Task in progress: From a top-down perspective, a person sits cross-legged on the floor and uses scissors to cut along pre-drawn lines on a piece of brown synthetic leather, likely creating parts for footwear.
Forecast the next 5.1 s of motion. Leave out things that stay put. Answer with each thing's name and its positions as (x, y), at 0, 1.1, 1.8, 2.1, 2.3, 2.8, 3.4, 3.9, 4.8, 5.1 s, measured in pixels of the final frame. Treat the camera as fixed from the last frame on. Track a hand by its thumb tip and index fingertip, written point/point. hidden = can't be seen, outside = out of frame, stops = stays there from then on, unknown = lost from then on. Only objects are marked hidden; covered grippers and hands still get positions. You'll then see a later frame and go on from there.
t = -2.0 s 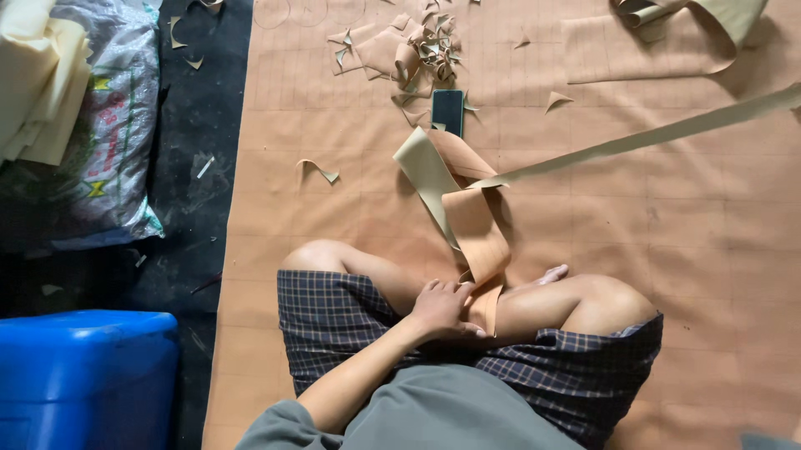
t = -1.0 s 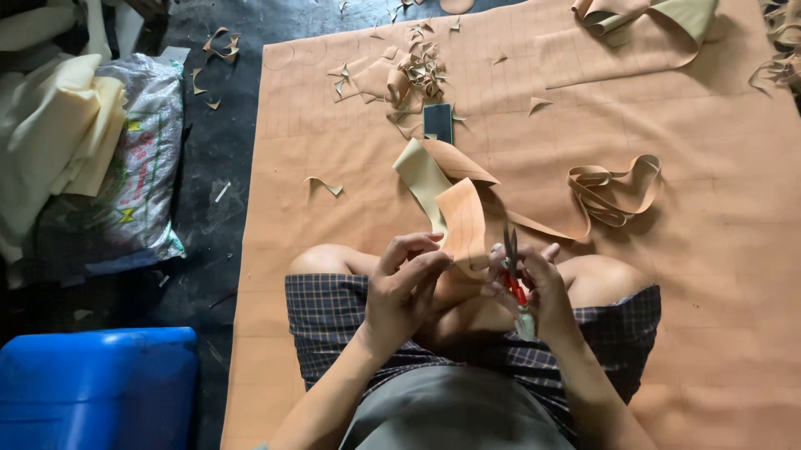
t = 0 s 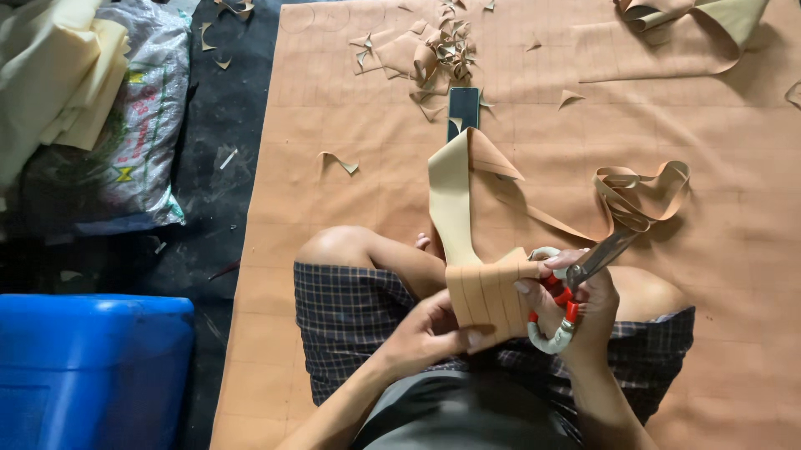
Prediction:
wide brown leather strip with drawn lines: (473, 273) (524, 199) (475, 222) (502, 244) (492, 249) (473, 238) (466, 228) (469, 231) (473, 231) (476, 233)
scissors with red and white handles: (571, 288) (634, 310) (542, 261) (576, 260) (567, 260) (558, 283) (524, 329) (525, 332) (529, 339) (528, 339)
left hand: (482, 338)/(490, 310) outside (459, 225)/(451, 197) (521, 297)/(521, 269) (501, 275)/(499, 251) (486, 259)/(483, 236) (484, 257)/(476, 227) (488, 263)/(480, 234) (491, 266)/(488, 234) (494, 275)/(491, 246)
right hand: (521, 282)/(551, 270) (555, 320)/(613, 268) (506, 238)/(520, 212) (532, 260)/(555, 236) (527, 263)/(548, 232) (548, 293)/(536, 260) (504, 333)/(499, 319) (504, 336)/(504, 319) (509, 337)/(511, 331) (506, 346)/(511, 329)

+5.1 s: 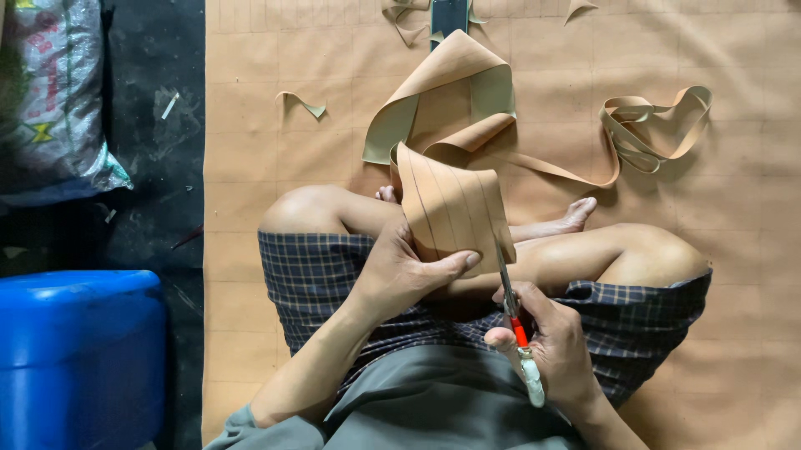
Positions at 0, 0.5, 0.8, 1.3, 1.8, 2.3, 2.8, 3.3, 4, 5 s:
wide brown leather strip with drawn lines: (453, 204) (461, 209) (467, 215) (464, 210) (474, 231) (476, 217) stops
left hand: (476, 256)/(472, 218) (484, 266)/(483, 237) (491, 283)/(490, 263) (470, 238)/(430, 163) (481, 270)/(482, 193) (496, 285)/(487, 214) (492, 285)/(488, 224) (500, 289)/(490, 215) stops
right hand: (491, 337)/(496, 307) (499, 331)/(503, 312) (501, 335)/(501, 300) (496, 337)/(504, 315) (499, 334)/(515, 319) (507, 331)/(505, 279) (506, 339)/(508, 294) (508, 338)/(507, 290) (499, 338)/(509, 290) (500, 341)/(504, 290)

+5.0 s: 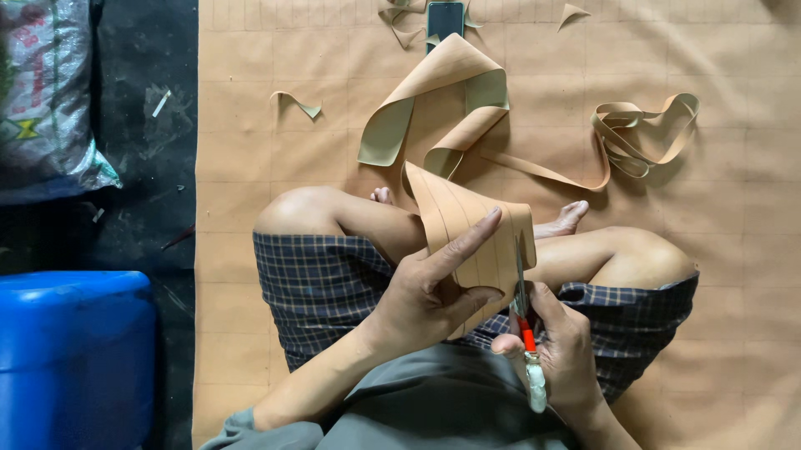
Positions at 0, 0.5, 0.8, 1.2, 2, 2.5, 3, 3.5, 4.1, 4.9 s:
left hand: (496, 294)/(490, 220) (495, 304)/(495, 224) (501, 304)/(501, 233) (494, 295)/(488, 215) (497, 308)/(494, 222) (489, 289)/(489, 223) (494, 298)/(489, 214) (492, 308)/(495, 218) (494, 296)/(494, 219) (494, 312)/(489, 213)
right hand: (500, 343)/(502, 292) (506, 343)/(503, 295) (506, 343)/(507, 293) (499, 349)/(506, 298) (507, 340)/(507, 291) (496, 354)/(505, 296) (506, 349)/(507, 312) (508, 338)/(507, 292) (498, 351)/(501, 281) (498, 347)/(504, 284)

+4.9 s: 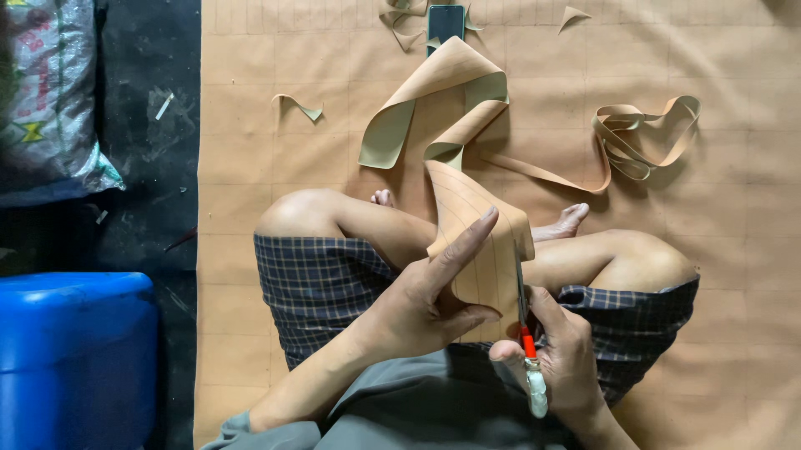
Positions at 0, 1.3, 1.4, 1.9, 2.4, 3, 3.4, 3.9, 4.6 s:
wide brown leather strip with drawn lines: (478, 222) (480, 216) (480, 216) (485, 217) (482, 216) (488, 215) (486, 215) (489, 216) (495, 220)
left hand: (493, 315)/(488, 216) (478, 298)/(482, 203) (477, 296)/(478, 202) (480, 310)/(485, 205) (482, 316)/(480, 205) (495, 325)/(492, 213) (495, 293)/(483, 209) (496, 304)/(482, 208) (501, 317)/(489, 213)
right hand: (497, 350)/(504, 287) (504, 350)/(504, 306) (503, 346)/(508, 314) (501, 361)/(505, 291) (504, 351)/(505, 299) (506, 349)/(510, 295) (496, 358)/(505, 298) (504, 356)/(507, 310) (510, 352)/(510, 299)

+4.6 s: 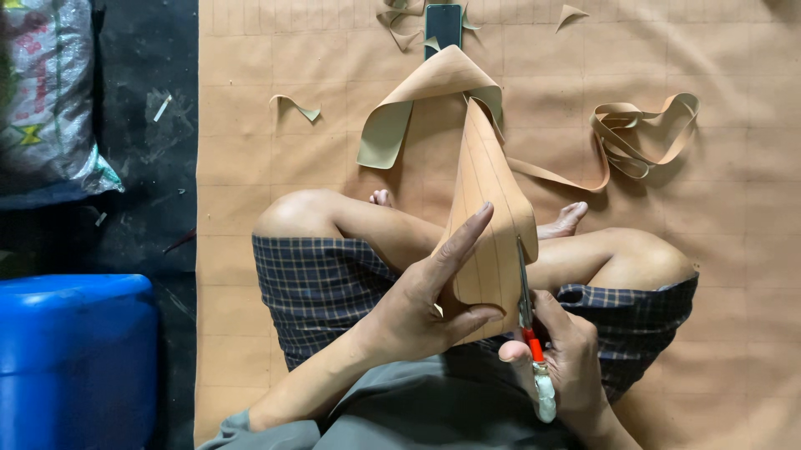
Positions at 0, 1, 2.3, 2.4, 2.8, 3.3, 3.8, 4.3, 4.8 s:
wide brown leather strip with drawn lines: (491, 219) (496, 220) (501, 229) (501, 228) (505, 235) (485, 259) (488, 243) stops
left hand: (498, 316)/(484, 212) (500, 307)/(495, 225) (503, 315)/(491, 217) (504, 315)/(494, 217) (511, 321)/(499, 226) (475, 272)/(497, 209) (488, 281)/(492, 202) (492, 285)/(485, 197) (492, 295)/(489, 204)
right hand: (507, 351)/(507, 298) (501, 358)/(510, 283) (513, 341)/(517, 283) (516, 342)/(517, 281) (513, 328)/(517, 280) (510, 330)/(509, 333) (497, 350)/(503, 295) (504, 349)/(506, 308) (508, 347)/(509, 298)

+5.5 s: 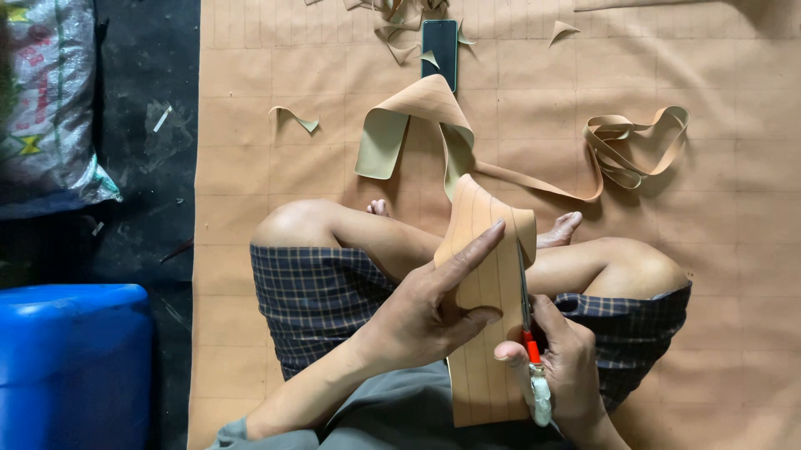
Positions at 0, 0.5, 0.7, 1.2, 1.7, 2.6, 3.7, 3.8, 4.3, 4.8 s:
wide brown leather strip with drawn lines: (491, 256) (496, 262) (490, 271) (482, 268) (483, 271) (491, 276) (484, 268) (484, 272) (481, 272) (487, 277)
scissors with red and white handles: (529, 337) (538, 340) (546, 348) (529, 347) stops
left hand: (493, 315)/(497, 227) (502, 326)/(506, 240) (486, 303)/(498, 228) (493, 300)/(489, 220) (490, 307)/(485, 216) (496, 325)/(496, 232) (496, 294)/(483, 215) (496, 300)/(483, 219) (497, 304)/(480, 216) (502, 315)/(483, 221)
right hand: (505, 353)/(510, 294) (510, 321)/(515, 323) (515, 330)/(509, 329) (496, 363)/(502, 305) (498, 370)/(505, 305) (506, 356)/(519, 326) (494, 360)/(502, 301) (495, 362)/(502, 296) (502, 360)/(512, 331) (502, 357)/(510, 319)

